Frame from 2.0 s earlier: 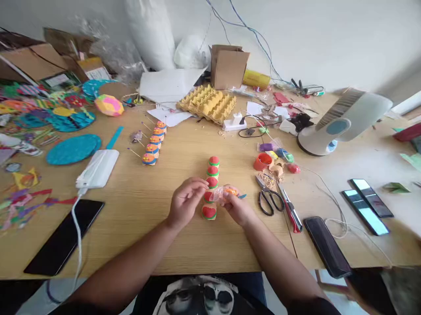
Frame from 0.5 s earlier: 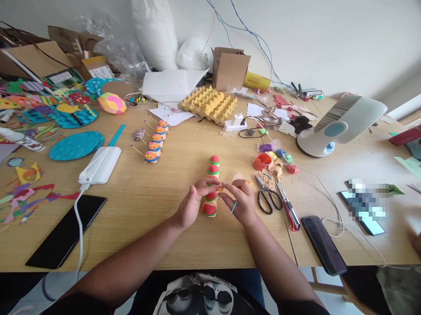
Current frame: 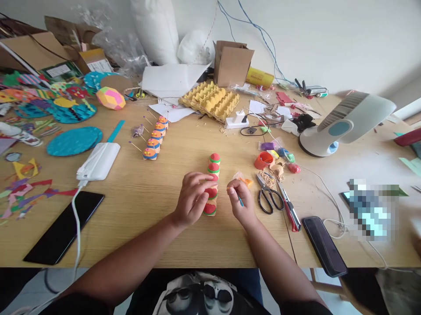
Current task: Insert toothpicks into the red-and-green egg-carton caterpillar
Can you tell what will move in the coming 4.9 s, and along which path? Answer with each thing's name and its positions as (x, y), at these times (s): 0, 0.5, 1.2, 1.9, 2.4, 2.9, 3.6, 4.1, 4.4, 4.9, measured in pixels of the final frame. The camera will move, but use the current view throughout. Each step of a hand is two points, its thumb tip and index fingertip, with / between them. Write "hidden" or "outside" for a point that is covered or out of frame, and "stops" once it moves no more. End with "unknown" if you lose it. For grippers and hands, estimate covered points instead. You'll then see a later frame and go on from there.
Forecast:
thin blue sculpting tool: (241, 201) (238, 198) (235, 199) (238, 194) stops
left hand: (206, 193)/(219, 182) (218, 194)/(220, 189) (217, 191)/(218, 191) (217, 191)/(219, 188) (215, 191)/(219, 184) (217, 192)/(219, 189) (220, 195)/(220, 185) (218, 192)/(216, 191) stops
right hand: (230, 187)/(227, 194) (219, 192)/(219, 198) (219, 191)/(220, 199) (218, 191)/(219, 193) stops

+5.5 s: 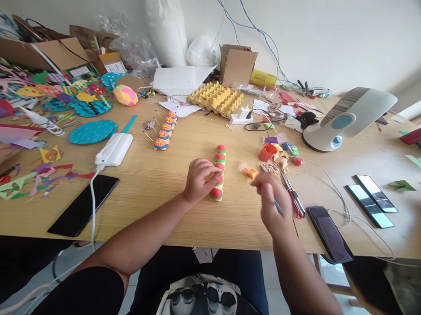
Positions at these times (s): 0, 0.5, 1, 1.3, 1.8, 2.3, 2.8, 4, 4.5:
thin blue sculpting tool: (278, 207) (322, 266) (260, 223) (248, 177) (237, 182) (291, 215) (311, 239) (335, 253) (244, 172)
right hand: (262, 183)/(250, 188) (319, 253)/(320, 253) (246, 203)/(238, 200) (242, 165)/(236, 163) (230, 172)/(223, 168) (292, 209)/(290, 203) (309, 230)/(310, 227) (308, 213)/(302, 207) (227, 169)/(224, 175)

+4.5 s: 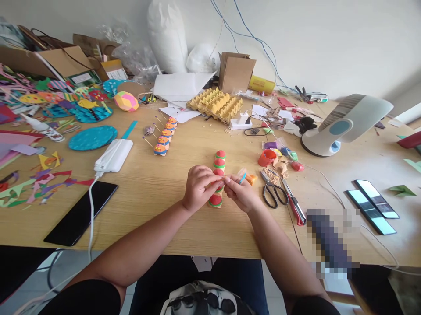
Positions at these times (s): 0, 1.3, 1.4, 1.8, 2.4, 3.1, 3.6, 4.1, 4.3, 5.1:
right hand: (225, 175)/(223, 181) (226, 178)/(225, 182) (226, 178)/(225, 182) (225, 179)/(225, 182) (224, 179)/(225, 183) (230, 180)/(229, 178) (224, 180)/(225, 184) (229, 173)/(233, 186) (227, 176)/(228, 184) (225, 176)/(225, 191)

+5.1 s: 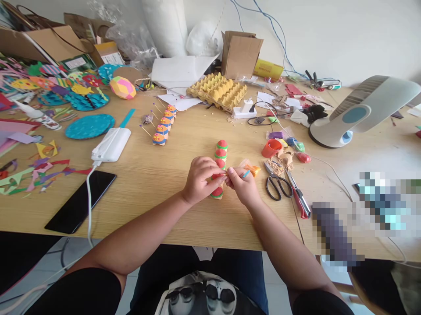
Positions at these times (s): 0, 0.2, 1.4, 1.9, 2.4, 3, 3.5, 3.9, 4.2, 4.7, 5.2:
right hand: (227, 167)/(227, 183) (230, 165)/(225, 181) (230, 165)/(227, 179) (226, 169)/(225, 177) (226, 170)/(225, 174) (229, 168)/(226, 179) (227, 169)/(225, 174) (227, 169)/(225, 175) (227, 169)/(226, 174) stops

